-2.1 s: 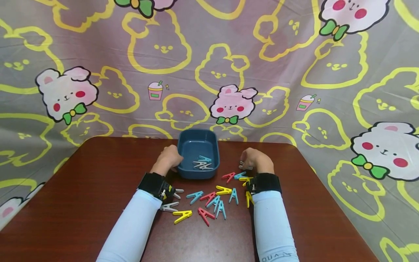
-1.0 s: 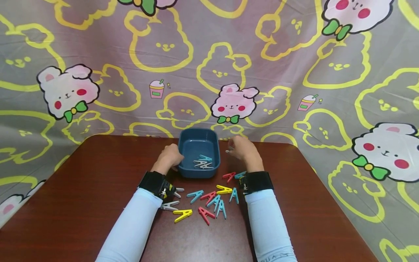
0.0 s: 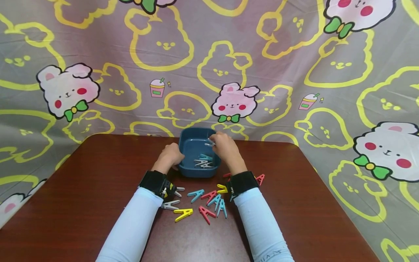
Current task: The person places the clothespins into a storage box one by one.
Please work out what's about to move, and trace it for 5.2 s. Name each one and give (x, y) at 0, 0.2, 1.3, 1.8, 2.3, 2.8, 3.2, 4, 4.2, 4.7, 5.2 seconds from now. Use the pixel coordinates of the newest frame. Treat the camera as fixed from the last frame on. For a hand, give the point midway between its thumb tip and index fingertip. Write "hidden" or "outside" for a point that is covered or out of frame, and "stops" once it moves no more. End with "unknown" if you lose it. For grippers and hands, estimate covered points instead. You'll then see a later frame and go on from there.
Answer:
red clothespin: (260, 179) (260, 179) (260, 179) (260, 179) (260, 179) (260, 175) (257, 171) (252, 163) stops
right hand: (211, 143) (211, 143) (222, 144) (248, 153) (259, 173) (257, 172) (250, 165) stops

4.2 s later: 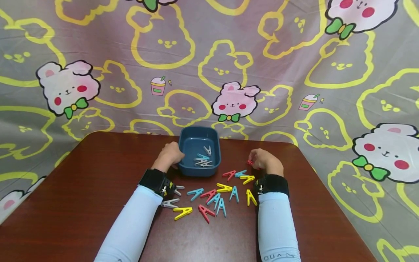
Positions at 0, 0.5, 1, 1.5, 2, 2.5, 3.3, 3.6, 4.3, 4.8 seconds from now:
red clothespin: (251, 162) (250, 163) (251, 162) (243, 151) (211, 144) (192, 157) (194, 165) stops
right hand: (252, 166) (251, 166) (252, 165) (241, 153) (208, 148) (192, 160) (196, 153) (200, 150) (244, 152) (236, 168)

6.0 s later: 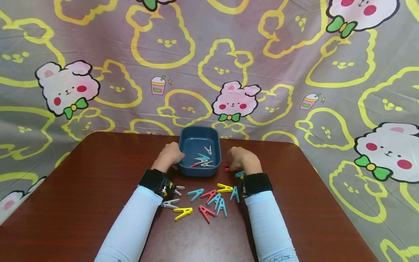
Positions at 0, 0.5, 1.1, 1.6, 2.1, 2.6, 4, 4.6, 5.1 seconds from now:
red clothespin: (228, 168) (228, 169) (228, 169) (228, 167) (230, 142) (204, 148) (191, 161) stops
right hand: (230, 164) (228, 166) (228, 169) (229, 167) (229, 145) (204, 149) (195, 154) (194, 154) (215, 143)

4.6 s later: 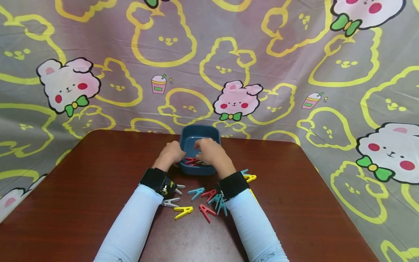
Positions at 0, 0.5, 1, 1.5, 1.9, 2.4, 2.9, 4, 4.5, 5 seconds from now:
light blue clothespin: (244, 172) (244, 172) (244, 172) (240, 173) (240, 170) (239, 168) (237, 167) (236, 167) (226, 135) (201, 135)
right hand: (195, 153) (216, 142) (239, 152) (240, 173) (239, 170) (237, 168) (239, 169) (239, 169) (226, 137) (202, 136)

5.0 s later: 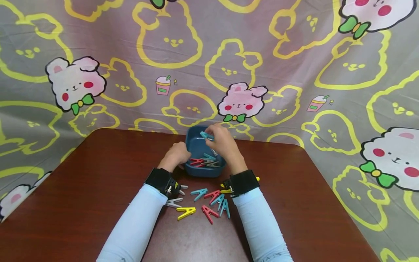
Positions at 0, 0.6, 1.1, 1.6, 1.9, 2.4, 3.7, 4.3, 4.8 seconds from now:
light blue clothespin: (206, 136) (202, 144) (201, 155) stops
yellow clothespin: (257, 179) (257, 179) (257, 179) (257, 179) (257, 179) (257, 179) (247, 170) (246, 169) (246, 166)
right hand: (206, 137) (202, 146) (201, 145) (202, 146) (210, 142) (245, 156) (245, 172) (244, 170) (243, 166)

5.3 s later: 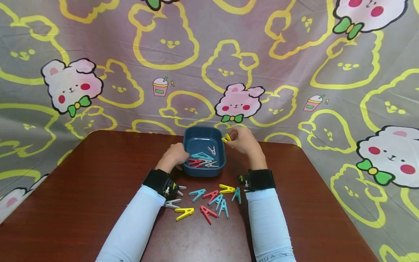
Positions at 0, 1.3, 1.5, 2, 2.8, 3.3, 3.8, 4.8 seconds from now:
yellow clothespin: (227, 139) (211, 154) stops
right hand: (227, 141) (212, 145) (212, 144) (212, 144) (247, 169) (250, 187) (254, 202) (255, 200)

